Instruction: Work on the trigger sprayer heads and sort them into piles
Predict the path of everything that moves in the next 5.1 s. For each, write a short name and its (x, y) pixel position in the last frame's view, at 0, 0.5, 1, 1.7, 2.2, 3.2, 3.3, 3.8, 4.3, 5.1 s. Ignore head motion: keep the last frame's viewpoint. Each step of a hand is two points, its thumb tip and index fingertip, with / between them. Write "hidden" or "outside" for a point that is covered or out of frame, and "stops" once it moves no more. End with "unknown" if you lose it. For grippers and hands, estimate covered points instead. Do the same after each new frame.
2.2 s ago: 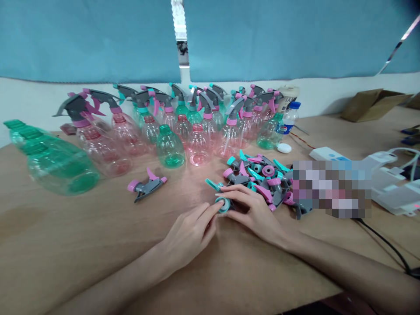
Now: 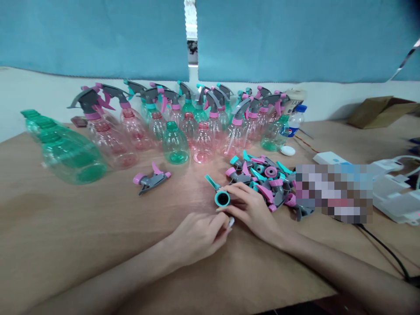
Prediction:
small white gasket disc: (231, 222) (227, 215) (224, 209) (214, 200) (212, 194) (224, 202) stops
left hand: (222, 226)/(221, 233) (222, 221)/(217, 230) (220, 211)/(218, 208) (213, 203)/(218, 199) (207, 199)/(215, 200) (218, 217)/(227, 212) (218, 217)/(226, 212) (219, 215)/(224, 213) (222, 219)/(227, 215) (219, 219)/(226, 209)

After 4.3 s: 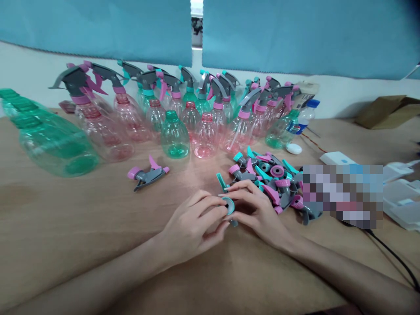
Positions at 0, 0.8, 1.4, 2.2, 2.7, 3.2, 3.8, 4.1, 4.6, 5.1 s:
teal and grey trigger sprayer head: (228, 203) (227, 202) (227, 202) (226, 203) (244, 211) (325, 174) hidden hidden hidden hidden
pink and grey trigger sprayer head: (149, 176) (149, 176) (149, 176) (149, 176) (149, 176) (149, 176) (149, 176) (152, 173) (182, 189) (206, 199)
small white gasket disc: (228, 207) (228, 205) (228, 204) (225, 206) (243, 214) hidden hidden hidden hidden hidden
left hand: (225, 222)/(231, 218) (222, 222)/(230, 212) (222, 219)/(229, 210) (225, 227)/(231, 208) (217, 209)/(219, 200) (211, 200)/(211, 192) (193, 188)/(194, 183) (159, 174)/(155, 160) (188, 198)/(179, 169) (205, 211)/(207, 184)
right hand: (226, 214)/(222, 201) (227, 213)/(223, 199) (227, 211)/(221, 195) (224, 217)/(220, 201) (239, 227)/(240, 208) (325, 177)/(304, 171) (268, 187)/(265, 167) (264, 186)/(259, 169) (220, 207)/(217, 191) (213, 212)/(211, 193)

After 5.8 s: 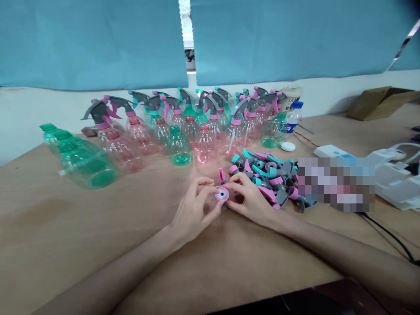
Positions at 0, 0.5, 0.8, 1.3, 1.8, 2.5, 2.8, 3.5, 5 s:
small white gasket disc: (222, 194) (225, 194) (225, 195) (223, 196) (224, 193) (223, 195) (224, 196) (217, 200) (210, 192)
left hand: (220, 201)/(220, 196) (219, 201)/(225, 193) (220, 201)/(225, 194) (220, 201)/(225, 196) (221, 205)/(225, 190) (221, 197)/(225, 194) (222, 198)/(225, 195) (212, 200)/(218, 203) (212, 191)/(211, 190)

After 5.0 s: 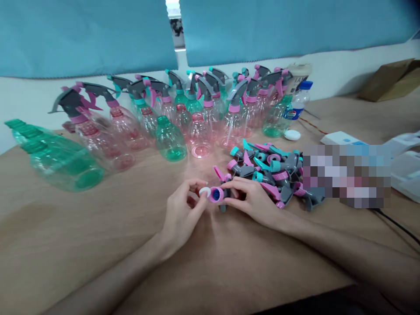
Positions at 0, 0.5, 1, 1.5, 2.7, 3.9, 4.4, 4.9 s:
small white gasket disc: (205, 192) (216, 198) (217, 195) stops
left hand: (207, 192)/(206, 190) (210, 195)/(216, 195) (209, 198)/(213, 200) (217, 210)/(222, 203) (216, 209)/(228, 199) (209, 202)/(217, 201) (218, 211)/(227, 201) (215, 205)/(219, 199)

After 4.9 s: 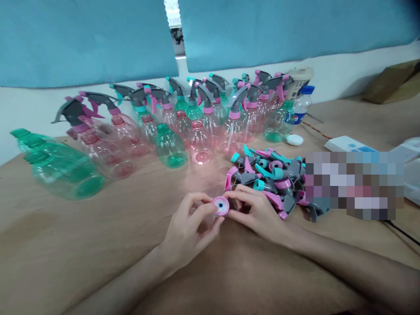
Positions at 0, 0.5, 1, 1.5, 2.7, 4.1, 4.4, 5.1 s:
left hand: (215, 216)/(220, 210) (218, 213)/(217, 202) (221, 217)/(226, 208) (217, 214)/(225, 211) (225, 199)/(224, 198) (232, 213)/(232, 213) (232, 211)/(233, 215) (246, 217)/(247, 217)
right hand: (223, 209)/(219, 203) (226, 206)/(221, 201) (226, 209)/(219, 205) (225, 209)/(220, 206) (194, 279)/(193, 255) (207, 295)/(196, 283) (210, 285)/(196, 281) (220, 313)/(202, 303)

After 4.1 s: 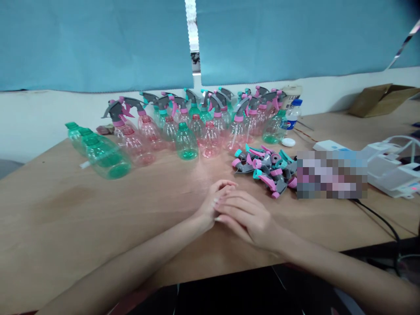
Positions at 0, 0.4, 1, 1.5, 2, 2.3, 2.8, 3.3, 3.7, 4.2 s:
pink and grey trigger sprayer head: (243, 166) (243, 166) (243, 166) (243, 166) (243, 166) (243, 162) (229, 173) (223, 188) (222, 185) (214, 181)
left hand: (235, 188)/(235, 187) (235, 186)/(236, 188) (246, 188)/(247, 188) (251, 185)/(253, 186) (239, 171)/(242, 172) (240, 162)/(242, 154) (227, 182)/(232, 170) (217, 204)/(224, 185) (210, 193)/(220, 182) (210, 187)/(212, 175)
right hand: (220, 218)/(213, 215) (222, 214)/(213, 213) (229, 225)/(218, 220) (234, 215)/(224, 213) (258, 194)/(248, 182) (254, 164)/(256, 147) (242, 167)/(244, 159) (237, 160)/(239, 152) (234, 165)/(238, 164) (214, 194)/(208, 177)

